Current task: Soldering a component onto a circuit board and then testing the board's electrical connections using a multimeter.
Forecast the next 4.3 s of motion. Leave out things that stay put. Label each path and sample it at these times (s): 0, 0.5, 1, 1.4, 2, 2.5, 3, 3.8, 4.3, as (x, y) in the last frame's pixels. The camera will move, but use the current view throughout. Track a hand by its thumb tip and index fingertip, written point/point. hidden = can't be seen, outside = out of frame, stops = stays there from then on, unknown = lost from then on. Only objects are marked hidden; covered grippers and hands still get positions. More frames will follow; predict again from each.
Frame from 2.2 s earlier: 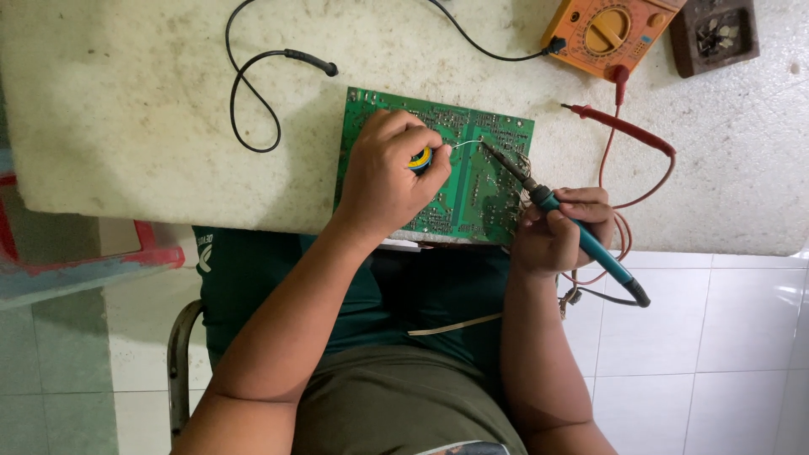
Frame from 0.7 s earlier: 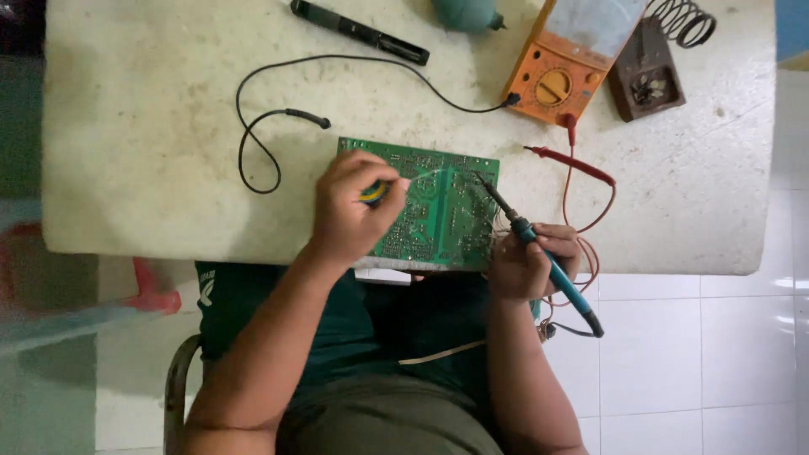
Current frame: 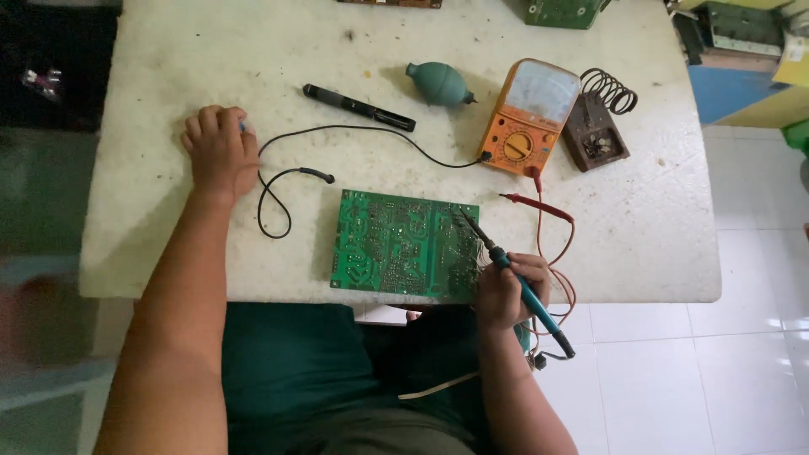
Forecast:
teal soldering iron: (516, 281) (695, 295) (647, 160) (633, 121) (617, 114) stops
blue and yellow solder spool: (243, 128) (248, 130) (229, 119) (225, 122) (234, 125) (227, 127) stops
left hand: (246, 136)/(241, 119) (248, 137)/(245, 117) (246, 140)/(246, 119) (244, 139)/(243, 120) (255, 135)/(225, 99) (216, 163)/(224, 171) (335, 233)/(323, 240) (326, 192)/(292, 163) (332, 190)/(302, 161)
right hand: (510, 267)/(513, 272) (696, 272)/(694, 289) (647, 152)/(660, 158) (631, 116)/(650, 121) (579, 137)/(594, 129) (610, 224)/(610, 225) (506, 253)/(513, 231) (515, 197)/(514, 191) (508, 201)/(510, 194)

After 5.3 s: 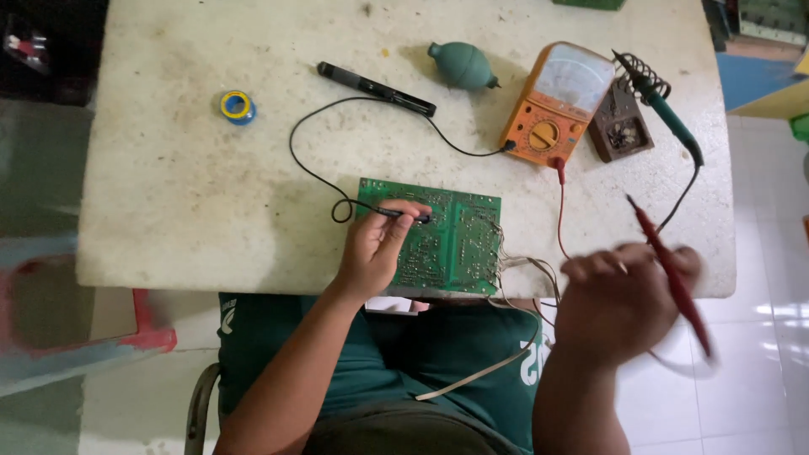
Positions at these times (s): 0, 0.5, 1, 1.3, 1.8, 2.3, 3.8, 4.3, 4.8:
black multimeter probe: (402, 215) (401, 213) (408, 231) (418, 216) (430, 210) (426, 214) stops
red multimeter probe: (671, 276) (638, 272) (611, 269) (597, 267) (531, 250) stops
left hand: (409, 218)/(420, 216) (400, 213)/(410, 214) (395, 228)/(404, 236) (433, 230)/(420, 216) (447, 220)/(444, 210) (447, 217)/(449, 209) (447, 217)/(453, 212) stops

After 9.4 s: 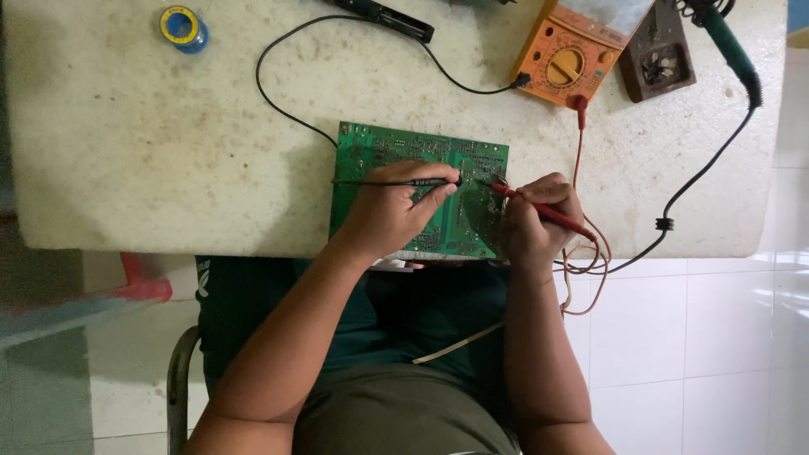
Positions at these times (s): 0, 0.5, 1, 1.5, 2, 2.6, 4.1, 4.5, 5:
black multimeter probe: (420, 182) (420, 182) (414, 178) (405, 174) stops

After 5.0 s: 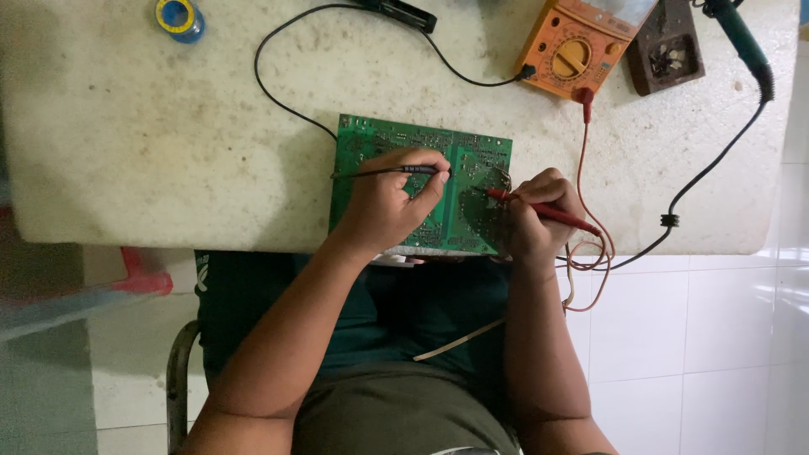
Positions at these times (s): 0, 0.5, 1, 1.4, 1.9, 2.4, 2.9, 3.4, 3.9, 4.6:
black multimeter probe: (407, 169) (407, 170) (407, 169) (407, 169) (408, 167) (392, 160) (399, 162) stops
left hand: (442, 173)/(446, 172) (443, 174)/(447, 173) (443, 171)/(447, 171) (444, 172)/(447, 172) (442, 174)/(447, 173) (428, 166)/(427, 164) (427, 170)/(431, 166) stops

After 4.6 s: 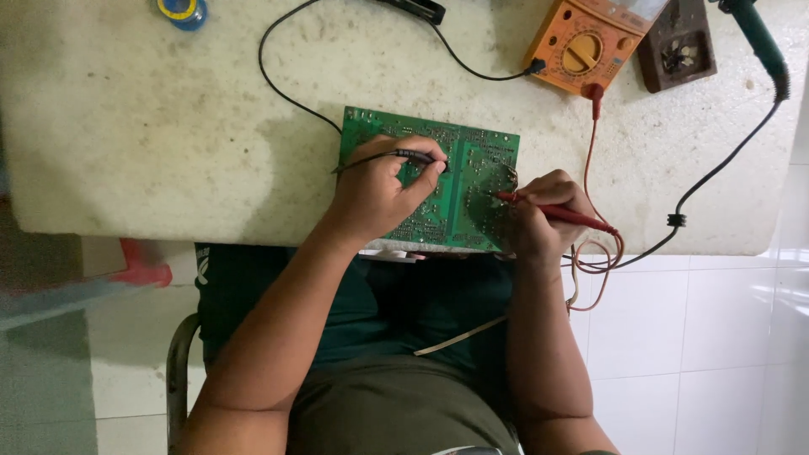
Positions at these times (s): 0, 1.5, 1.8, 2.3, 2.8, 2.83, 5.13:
black multimeter probe: (408, 154) (408, 155) (430, 195) (422, 179) stops
left hand: (436, 164)/(441, 162) (436, 165)/(440, 164) (460, 200)/(466, 196) (455, 191)/(459, 186) (456, 193)/(460, 188) stops

